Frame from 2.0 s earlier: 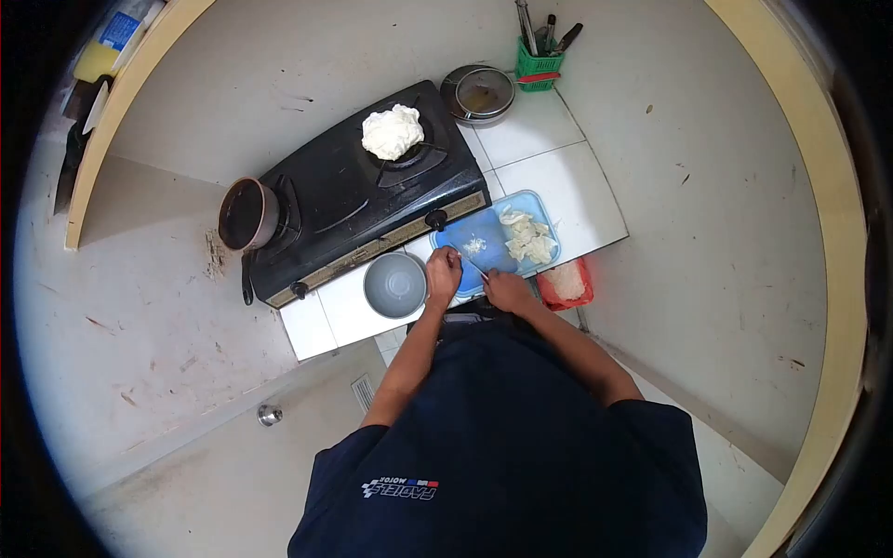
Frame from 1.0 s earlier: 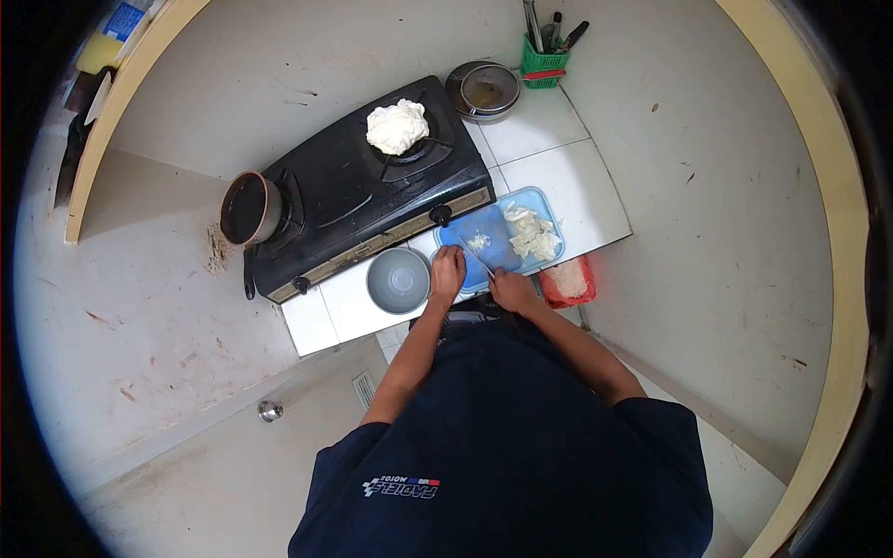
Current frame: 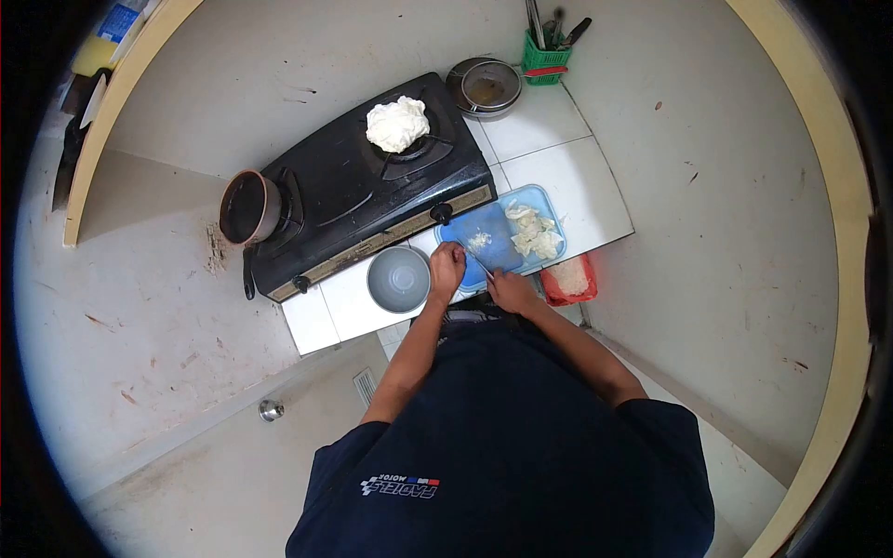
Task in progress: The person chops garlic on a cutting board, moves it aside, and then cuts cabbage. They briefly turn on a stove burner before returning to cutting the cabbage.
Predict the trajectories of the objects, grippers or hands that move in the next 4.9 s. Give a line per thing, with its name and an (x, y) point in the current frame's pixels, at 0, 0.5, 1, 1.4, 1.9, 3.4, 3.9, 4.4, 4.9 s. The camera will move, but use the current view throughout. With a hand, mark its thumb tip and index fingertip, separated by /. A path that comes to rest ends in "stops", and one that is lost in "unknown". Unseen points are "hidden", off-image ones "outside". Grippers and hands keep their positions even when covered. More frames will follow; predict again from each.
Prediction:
kitchen knife with red and black handle: (483, 266) (485, 265) (483, 266) (482, 266) (483, 263) (490, 245) (502, 257) (486, 249) (520, 272)
left hand: (459, 251)/(459, 251) (460, 252)/(460, 251) (460, 251)/(460, 251) (459, 252)/(460, 253) (462, 253)/(462, 251) (474, 270)/(485, 239) (457, 258)/(482, 230) (462, 276)/(483, 242) (486, 249)/(498, 226)
right hand: (488, 282)/(500, 279) (489, 281)/(500, 278) (488, 283)/(499, 280) (487, 284)/(498, 280) (489, 282)/(500, 278) (503, 266)/(511, 260) (517, 280)/(521, 272) (486, 264)/(475, 278) (518, 290)/(507, 301)

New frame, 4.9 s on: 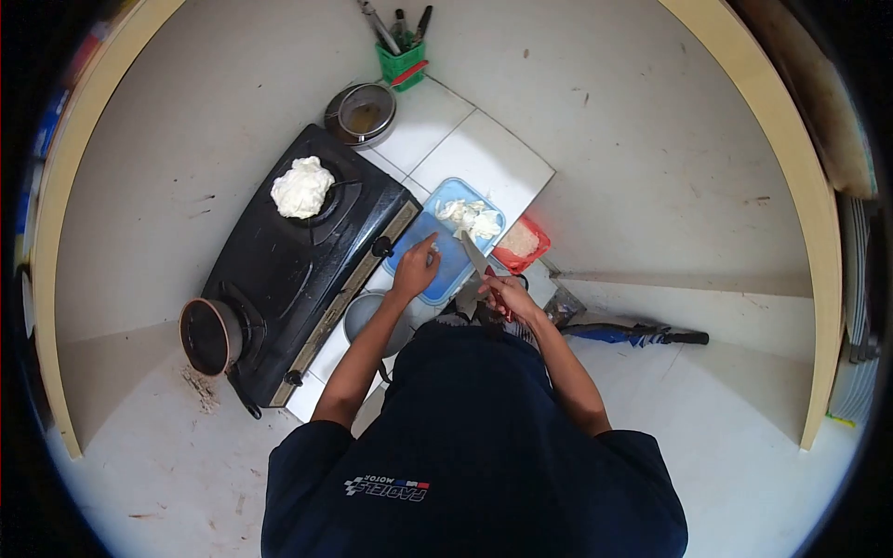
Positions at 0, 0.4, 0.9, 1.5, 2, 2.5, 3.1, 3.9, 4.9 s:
kitchen knife with red and black handle: (479, 261) (516, 269) (520, 276) (501, 263) (498, 261) (462, 246) (449, 241) stops
small white cabbage leaf piece: hidden (462, 225) (459, 242) (442, 236) (452, 239) (430, 249) (424, 257) (441, 248) (454, 250)
left hand: (438, 257)/(437, 232) (472, 243)/(471, 227) (464, 249)/(461, 234) (452, 235)/(448, 232) (464, 242)/(458, 238) (432, 258)/(423, 246) (427, 266)/(416, 252) (444, 258)/(438, 241) (448, 257)/(444, 248)
right hand: (485, 277)/(481, 292) (517, 284)/(509, 299) (522, 293)/(513, 307) (505, 280)/(504, 294) (501, 281)/(503, 291) (473, 266)/(479, 258) (465, 262)/(468, 242) (453, 256)/(451, 242) (467, 247)/(467, 240)

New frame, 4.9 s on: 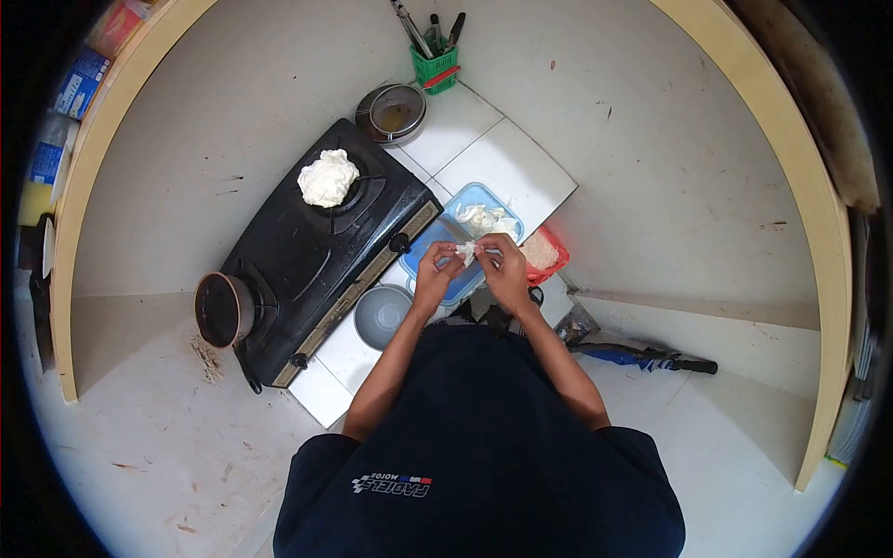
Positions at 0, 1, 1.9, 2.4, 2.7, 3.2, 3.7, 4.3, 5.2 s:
small white cabbage leaf piece: (467, 251) (462, 252) (462, 256) (458, 262) (461, 261) (464, 258) (463, 260) (466, 265) (439, 264)
left hand: (461, 257)/(458, 248) (457, 254)/(459, 244) (453, 258)/(453, 252) (455, 264)/(454, 248) (456, 268)/(454, 251) (458, 262)/(460, 255) (458, 260)/(463, 253) (462, 267)/(465, 255) (446, 272)/(445, 261)
right hand: (480, 249)/(480, 242) (471, 256)/(472, 245) (468, 259)/(468, 249) (466, 263)/(466, 254) (471, 258)/(471, 251) (488, 245)/(490, 236) (471, 269)/(471, 250) (470, 271)/(468, 258) (473, 264)/(471, 258)

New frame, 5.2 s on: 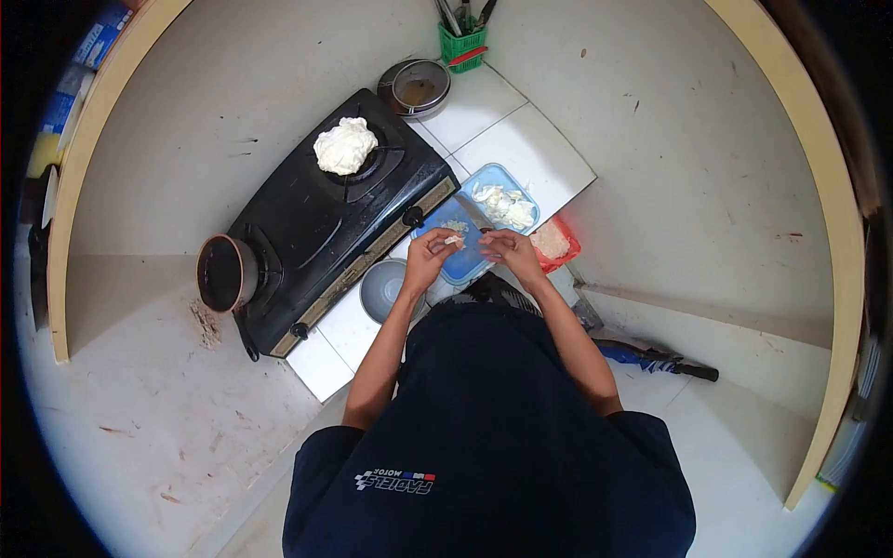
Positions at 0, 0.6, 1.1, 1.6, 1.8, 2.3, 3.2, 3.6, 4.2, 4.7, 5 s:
kitchen knife with red and black handle: (479, 219) (481, 224) (497, 239) (475, 252) (472, 250) (469, 255) (463, 254) (465, 248) (459, 253) stops
left hand: (460, 248)/(460, 237) (448, 257)/(446, 247) stops
right hand: (488, 243)/(486, 237) (493, 247)/(497, 224) (508, 255)/(508, 238) (489, 268)/(497, 260) (487, 267)/(493, 260) (484, 269)/(493, 262) (474, 269)/(485, 263) (478, 265)/(488, 257) (469, 267)/(479, 260) (472, 268)/(482, 264) (478, 272)/(487, 267)

